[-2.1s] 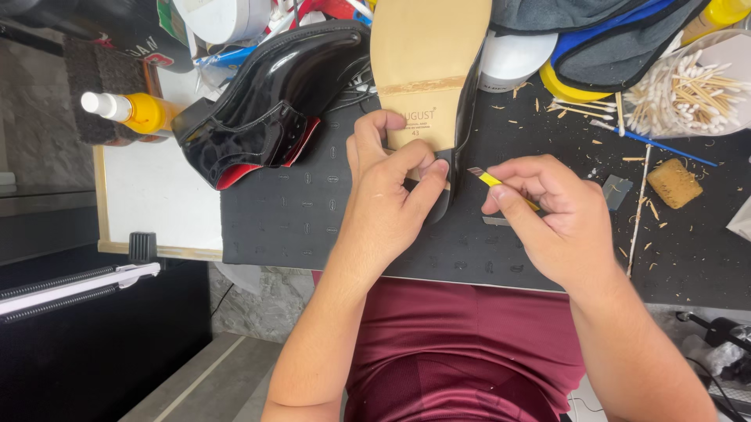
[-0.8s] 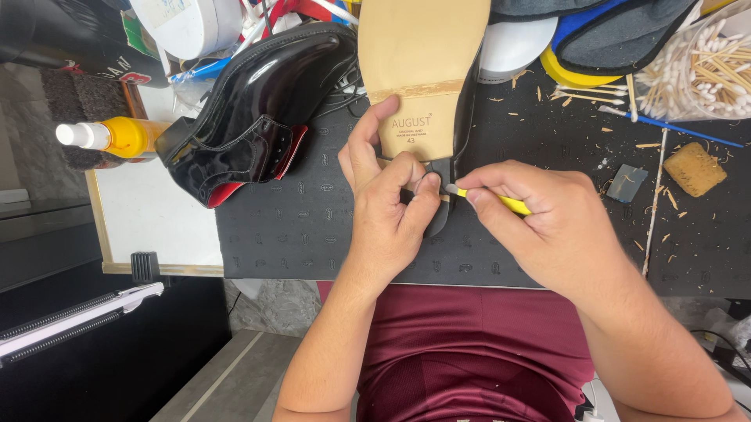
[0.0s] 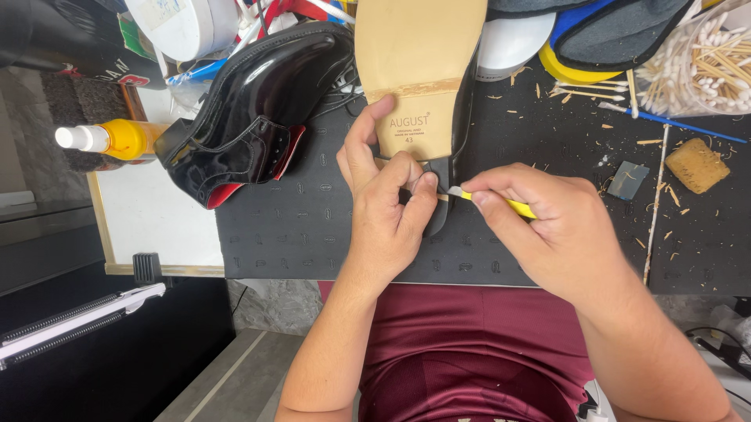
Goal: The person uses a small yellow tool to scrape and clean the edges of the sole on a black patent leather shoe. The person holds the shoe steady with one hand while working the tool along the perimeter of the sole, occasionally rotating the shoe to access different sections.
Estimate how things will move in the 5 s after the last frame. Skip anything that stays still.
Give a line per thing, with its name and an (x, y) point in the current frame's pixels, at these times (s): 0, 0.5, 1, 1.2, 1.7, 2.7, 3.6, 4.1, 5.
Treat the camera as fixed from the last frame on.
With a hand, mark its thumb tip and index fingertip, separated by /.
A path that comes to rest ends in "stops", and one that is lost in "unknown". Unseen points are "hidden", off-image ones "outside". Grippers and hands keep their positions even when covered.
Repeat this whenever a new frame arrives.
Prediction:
small yellow craft knife: (490, 200) (481, 192) (480, 206) (473, 214) (467, 213) (467, 216) (467, 216) (468, 217) (479, 212)
left hand: (434, 183)/(419, 198) (431, 178)/(419, 193) (432, 180)/(421, 192) (430, 179)/(419, 192) (434, 180)/(426, 191) (437, 174)/(425, 187) (439, 176)/(428, 189) (440, 176)/(428, 191) (455, 181)/(412, 173)
right hand: (479, 197)/(470, 187) (466, 187)/(457, 174) (473, 204)/(465, 192) (473, 216)/(467, 205) (467, 218)/(465, 212) (468, 224)/(480, 231) (468, 225)/(480, 232) (471, 226)/(479, 231) (483, 218)/(484, 211)

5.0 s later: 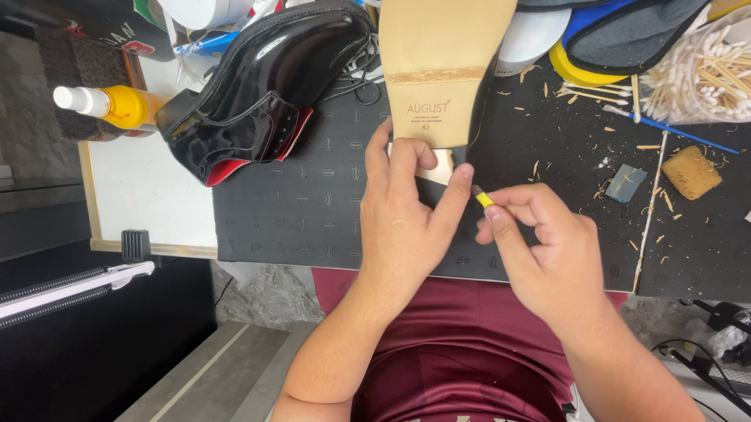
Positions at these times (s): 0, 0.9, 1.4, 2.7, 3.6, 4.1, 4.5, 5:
black patent shoe with tan sole: (438, 76) (504, 182) (507, 184) (515, 169) stops
small yellow craft knife: (488, 204) (553, 170) (555, 152) (456, 205) (447, 205) (457, 199) stops
left hand: (468, 170)/(426, 159) (452, 199)/(446, 181) (461, 213)/(434, 200) (444, 200)/(430, 193) stops
right hand: (492, 210)/(493, 203) (532, 169)/(531, 157) (538, 156)/(546, 146) (459, 218)/(466, 207) (455, 219)/(461, 208) (469, 213)/(473, 200) (461, 218)/(469, 212) (465, 214)/(471, 207)

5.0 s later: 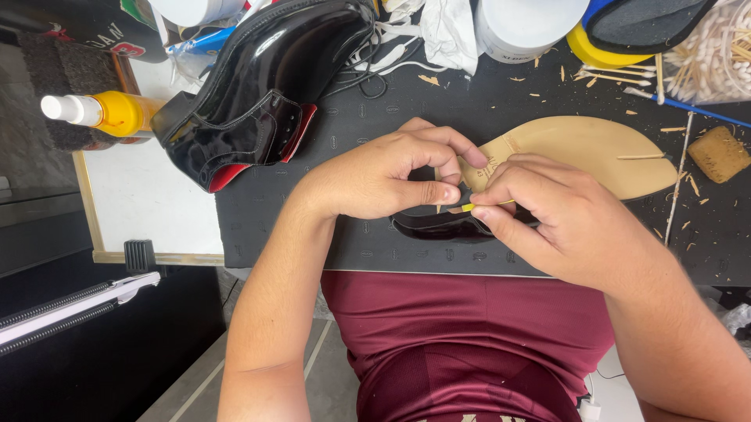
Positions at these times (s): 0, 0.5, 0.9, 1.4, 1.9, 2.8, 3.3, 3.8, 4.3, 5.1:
small yellow craft knife: (472, 207) (476, 203) (483, 197) (455, 208) (440, 199) (440, 196) (440, 202) stops
left hand: (460, 201)/(440, 194) (452, 195)/(430, 185) (438, 191)/(428, 189) (444, 192)/(434, 192) (444, 190)/(429, 189) stops
right hand: (481, 218)/(487, 210) (489, 212)/(491, 196) (499, 205)/(496, 194) (472, 218)/(471, 200) (454, 207)/(465, 196) (464, 206)/(467, 194) (466, 212)/(458, 200) stops

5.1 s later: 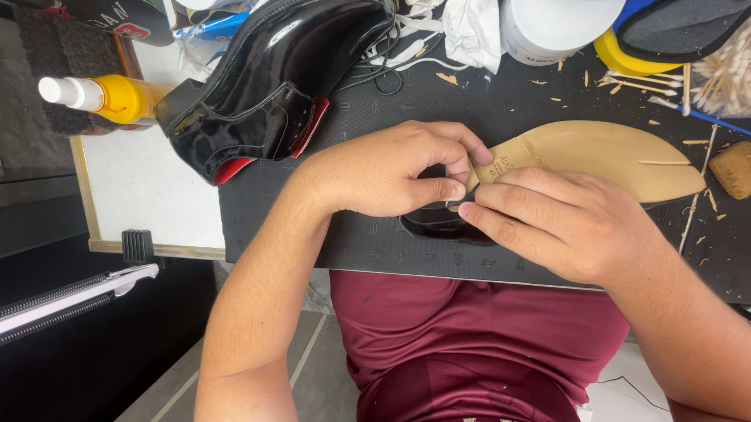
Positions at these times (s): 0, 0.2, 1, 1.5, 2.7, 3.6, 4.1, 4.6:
black patent shoe with tan sole: (549, 170) (549, 170) (549, 171) (547, 170) (549, 173) (537, 184) (550, 185) (554, 172)
small yellow craft knife: (454, 209) (455, 206) (455, 210) (454, 209) (455, 211) (564, 164) (528, 197) (478, 205)
left hand: (462, 191)/(459, 194) (463, 190)/(458, 195) (465, 190)/(457, 195) (464, 192)/(458, 193) (464, 192)/(457, 198) (448, 203)/(444, 193) (442, 209)/(441, 202) (459, 187)/(456, 185)
right hand: (483, 218)/(475, 208) (479, 217)/(474, 206) (486, 218)/(474, 210) (491, 220)/(474, 207) (489, 220)/(473, 210) (533, 143)/(546, 142) (544, 185)/(551, 183) (498, 206)/(497, 201)

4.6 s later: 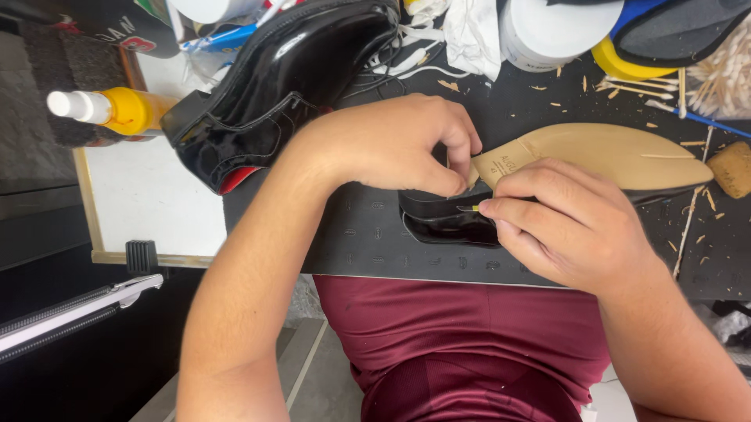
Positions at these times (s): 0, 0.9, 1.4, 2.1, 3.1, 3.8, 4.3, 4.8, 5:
small yellow craft knife: (475, 207) (494, 208) stops
left hand: (456, 190)/(453, 187) (471, 201)/(456, 195) stops
right hand: (494, 207)/(493, 204) (487, 215)/(487, 205) (488, 221)/(482, 203) (486, 220)/(483, 203) (496, 217)/(491, 199) (482, 222)/(485, 207) (489, 219)/(489, 206) (484, 221)/(484, 205) (494, 215)/(491, 200)

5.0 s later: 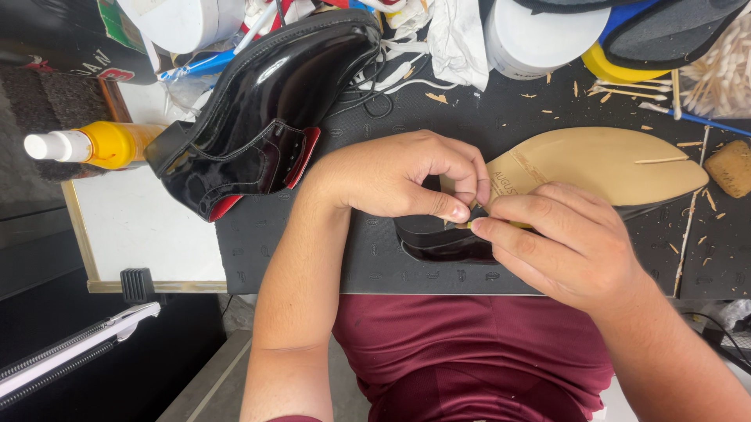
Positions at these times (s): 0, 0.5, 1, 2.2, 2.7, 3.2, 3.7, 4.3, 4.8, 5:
black patent shoe with tan sole: (546, 182) (547, 181) (545, 179) (543, 180) (542, 193) (532, 194) (538, 193) (530, 189) (538, 194) (538, 196)
small yellow craft knife: (493, 224) (492, 228) (476, 221) (489, 223) (503, 222) (539, 228) (506, 226) (481, 222) (488, 225) (497, 237)
left hand: (468, 221)/(449, 212) (469, 221)/(451, 211) (468, 220)/(450, 211) (467, 222)/(448, 213) (392, 203)/(393, 207) (461, 219)/(448, 216) (455, 205)/(446, 209) (453, 199)/(439, 205) (459, 201)/(445, 198) (479, 249)/(447, 209)
right hand: (488, 231)/(484, 219) (484, 237)/(480, 223) (491, 230)/(487, 217) (489, 234)/(483, 218) (514, 208)/(530, 213) (534, 222)/(549, 207) (505, 217)/(519, 214) (489, 213)/(492, 211) (496, 216)/(499, 215) (505, 226)/(510, 223)

